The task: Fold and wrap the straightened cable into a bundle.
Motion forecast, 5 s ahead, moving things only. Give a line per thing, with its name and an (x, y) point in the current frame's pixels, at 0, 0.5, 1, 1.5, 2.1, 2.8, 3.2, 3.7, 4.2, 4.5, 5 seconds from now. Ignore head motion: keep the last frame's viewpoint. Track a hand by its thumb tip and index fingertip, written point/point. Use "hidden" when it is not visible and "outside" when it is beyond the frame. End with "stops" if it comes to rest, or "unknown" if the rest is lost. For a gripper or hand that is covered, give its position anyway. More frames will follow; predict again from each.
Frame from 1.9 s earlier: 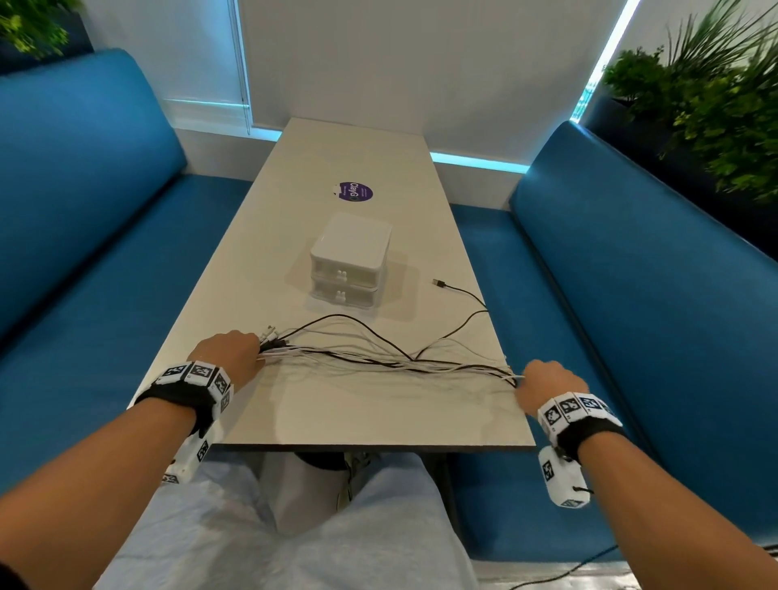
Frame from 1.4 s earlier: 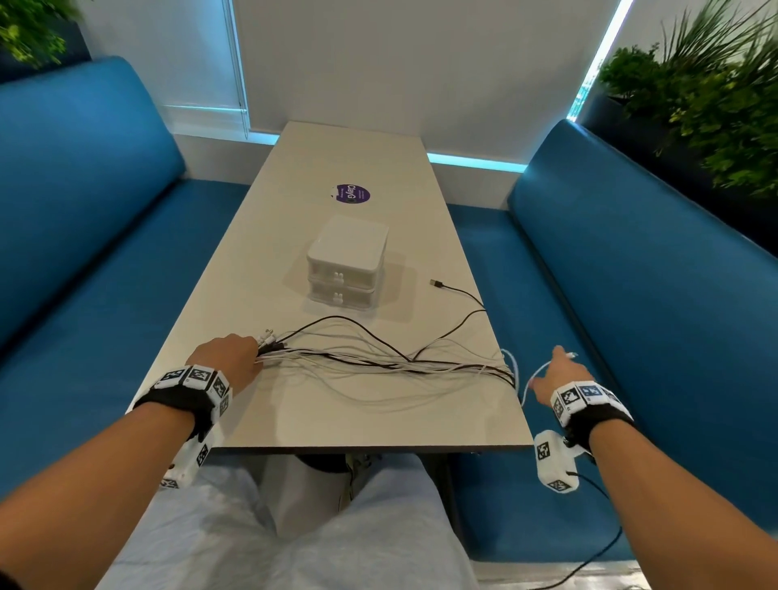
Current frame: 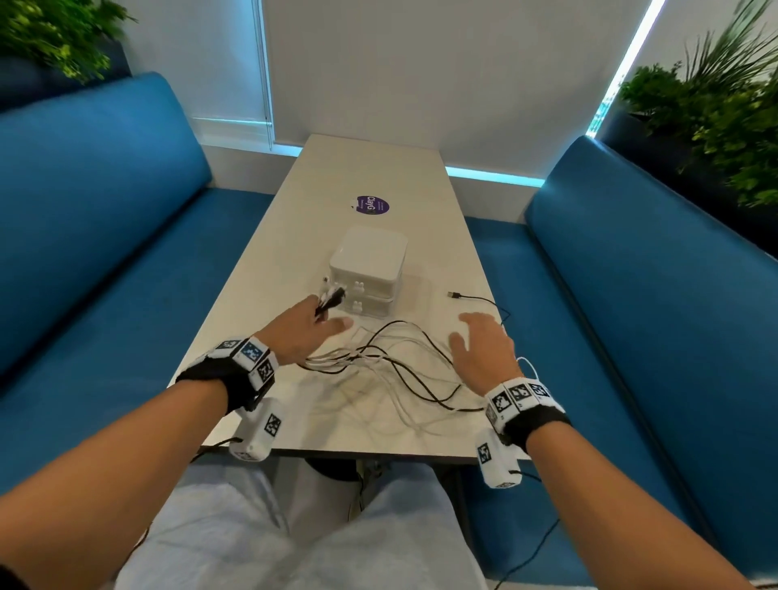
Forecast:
bunch of black and white cables: (383, 359) (351, 339) (353, 332) (352, 307) (370, 331) (374, 372) (378, 369) (369, 350) (305, 311) (320, 319) (327, 355)
left hand: (351, 317)/(329, 320) (349, 267)/(352, 288) (320, 244)/(322, 268) (269, 196)/(274, 225) (175, 188)/(194, 213) (209, 187)/(224, 215) (225, 194)/(235, 221) (291, 213)/(300, 238) (281, 226)/(294, 245) (253, 241)/(261, 257) (284, 283)/(286, 306)
right hand: (449, 334)/(457, 316) (339, 349)/(368, 302) (366, 358)/(384, 291) (379, 329)/(396, 336) (555, 408)/(556, 421) (539, 418)/(554, 411) (554, 432)/(583, 400) (417, 351)/(436, 304) (296, 330)/(302, 326) (337, 334)/(351, 344) (363, 347)/(380, 373)

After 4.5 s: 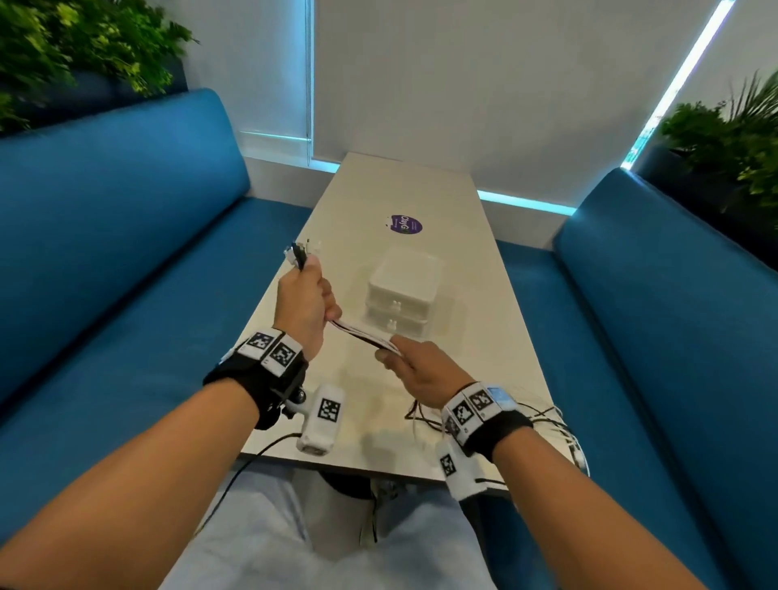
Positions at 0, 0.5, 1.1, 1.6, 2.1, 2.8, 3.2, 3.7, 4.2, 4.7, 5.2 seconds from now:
bunch of black and white cables: (365, 337) (367, 373) (382, 373) (389, 352) (396, 357) (391, 361) (389, 364) (382, 364) (377, 351) (378, 348) (361, 351)
left hand: (307, 258)/(315, 274) (330, 299)/(331, 322) (383, 354)/(379, 361) (389, 362)/(377, 351) (400, 366)/(391, 371) (376, 349)/(355, 350) (363, 354)/(346, 342) (350, 346)/(327, 352) (357, 336)/(330, 337) (413, 343)/(384, 366) (355, 302)/(365, 321)
right hand: (380, 353)/(391, 364) (404, 369)/(418, 396) (404, 356)/(410, 376) (410, 348)/(411, 364) (412, 359)/(413, 370) (407, 385)/(416, 387) (417, 385)/(430, 398) (416, 399)/(419, 406) (402, 384)/(413, 386) (387, 381)/(386, 385) (401, 391)/(418, 406)

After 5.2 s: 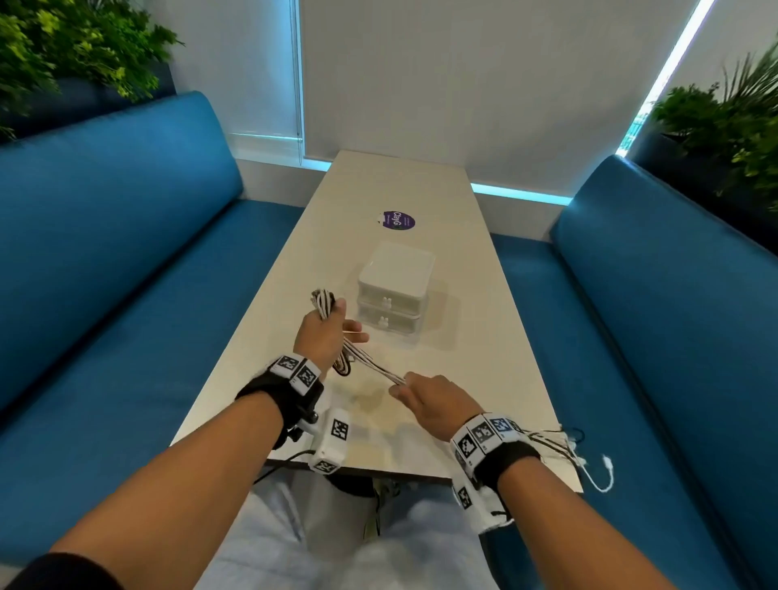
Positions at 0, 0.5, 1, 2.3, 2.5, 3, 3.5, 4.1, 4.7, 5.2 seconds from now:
bunch of black and white cables: (350, 349) (340, 365) (351, 347) (395, 399) (395, 391) (404, 391) (381, 364) (364, 357) (383, 357) (345, 362)
left hand: (343, 300)/(353, 319) (334, 297)/(338, 323) (344, 284)/(357, 318) (403, 432)/(388, 413) (381, 405)/(387, 403) (402, 402)/(390, 397) (358, 365)/(355, 359) (352, 358)/(340, 366) (402, 365)/(392, 375) (358, 313)/(355, 337)
right hand: (392, 388)/(410, 402) (388, 398)/(409, 413) (384, 404)/(402, 414) (407, 408)/(419, 415) (400, 400)/(413, 406) (411, 397)/(418, 395) (422, 406)/(429, 409) (408, 405)/(420, 412) (372, 405)/(378, 408) (387, 414)/(387, 424)

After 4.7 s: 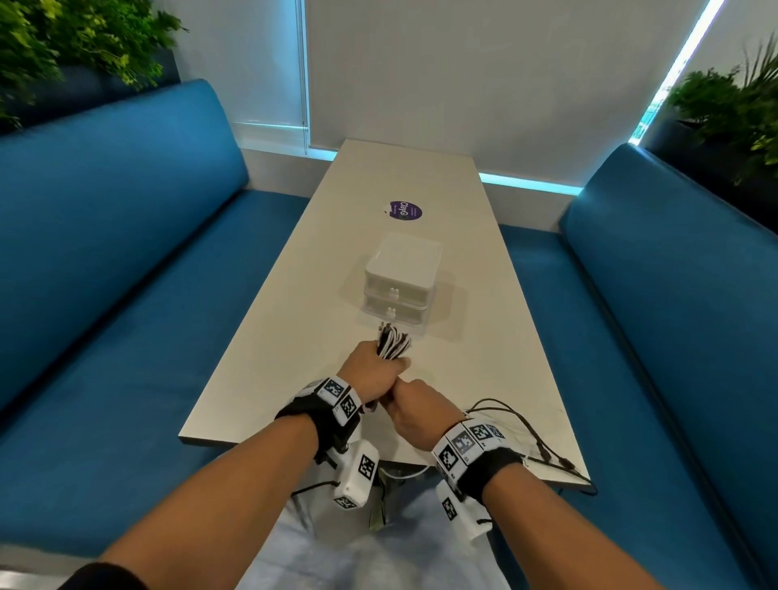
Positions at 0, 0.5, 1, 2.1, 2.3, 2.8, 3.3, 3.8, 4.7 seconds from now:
bunch of black and white cables: (390, 348) (353, 353) (359, 354) (420, 391) (421, 391) (409, 398) (412, 394) (391, 346) (384, 349)
left hand: (409, 356)/(400, 366) (365, 304)/(362, 328) (377, 305)/(368, 335) (398, 422)/(414, 380) (397, 409)/(406, 387) (390, 390)/(396, 381) (389, 403)/(393, 391) (380, 352)/(372, 349) (414, 359)/(385, 379)
right hand: (380, 395)/(385, 398) (394, 404)/(395, 415) (380, 399)/(392, 411) (397, 417)/(399, 397) (395, 417)/(394, 391) (397, 409)/(400, 405) (409, 402)/(405, 395) (413, 372)/(413, 393) (405, 375)/(402, 383)

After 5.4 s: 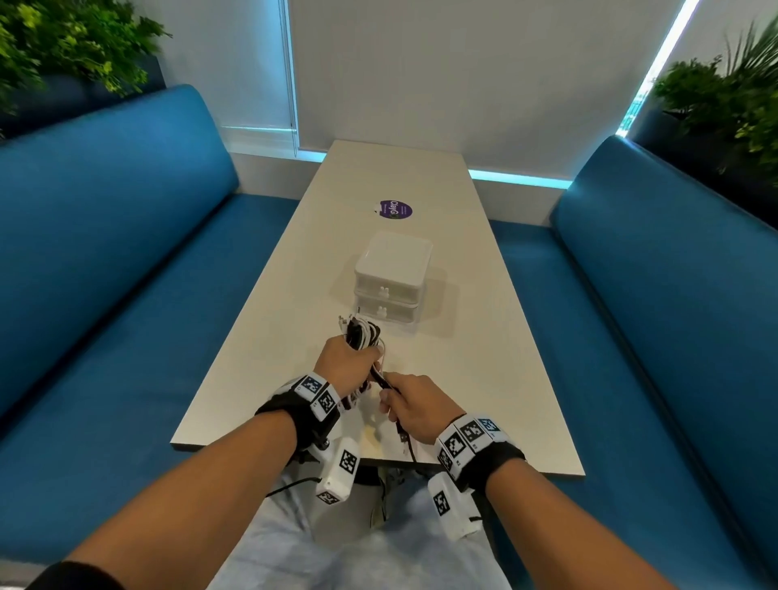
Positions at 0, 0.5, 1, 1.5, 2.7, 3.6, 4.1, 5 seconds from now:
bunch of black and white cables: (363, 344) (377, 346) (387, 338) (365, 326) (393, 344) (385, 384) (392, 389) (362, 346)
left hand: (380, 349)/(376, 365) (378, 367)/(369, 366) (396, 353)/(399, 360) (380, 344)/(365, 346) (401, 357)/(398, 358) (373, 420)/(380, 379) (371, 397)/(376, 388) (378, 363)/(354, 361)
right hand: (389, 391)/(381, 405) (385, 397)/(374, 406) (374, 392)/(377, 411) (365, 401)/(370, 410) (363, 418)/(374, 389) (390, 420)/(384, 416) (392, 411)/(393, 419) (410, 381)/(407, 392)

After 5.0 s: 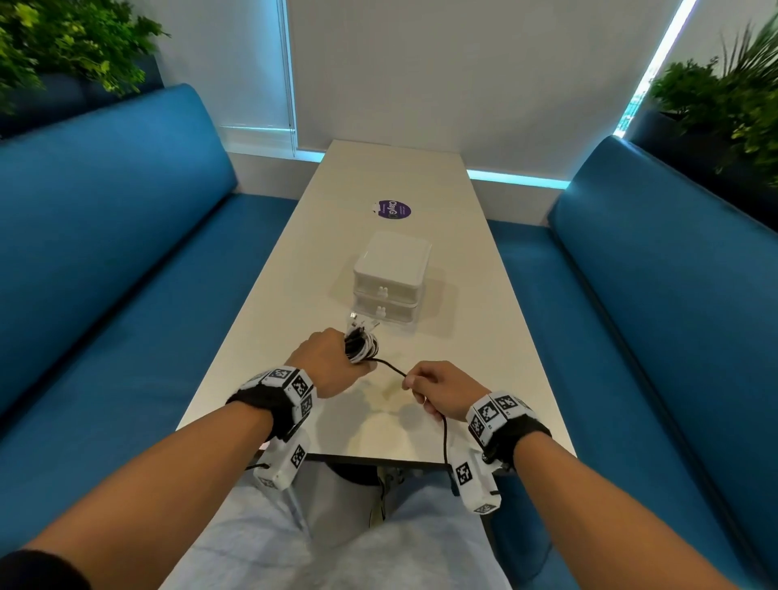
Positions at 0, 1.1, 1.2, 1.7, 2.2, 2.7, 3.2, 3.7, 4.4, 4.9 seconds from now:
bunch of black and white cables: (361, 346) (376, 352) (371, 346) (374, 350) (385, 384) (401, 413) (401, 405) (396, 395) (405, 396) (393, 379)
left hand: (377, 363)/(353, 361) (384, 383)/(375, 376) (383, 377)/(373, 373) (392, 376)/(370, 382) (381, 406)/(379, 390) (390, 410)/(399, 386) (386, 408)/(392, 385) (372, 414)/(376, 389) (382, 382)/(390, 363) (375, 383)/(376, 378)
right hand: (409, 381)/(406, 392) (400, 398)/(387, 388) (387, 412)/(377, 401) (384, 402)/(388, 413) (410, 389)/(399, 383) (384, 423)/(383, 407) (394, 422)/(393, 410) (392, 406)/(390, 398) (372, 411)/(378, 395) (394, 398)/(398, 384)

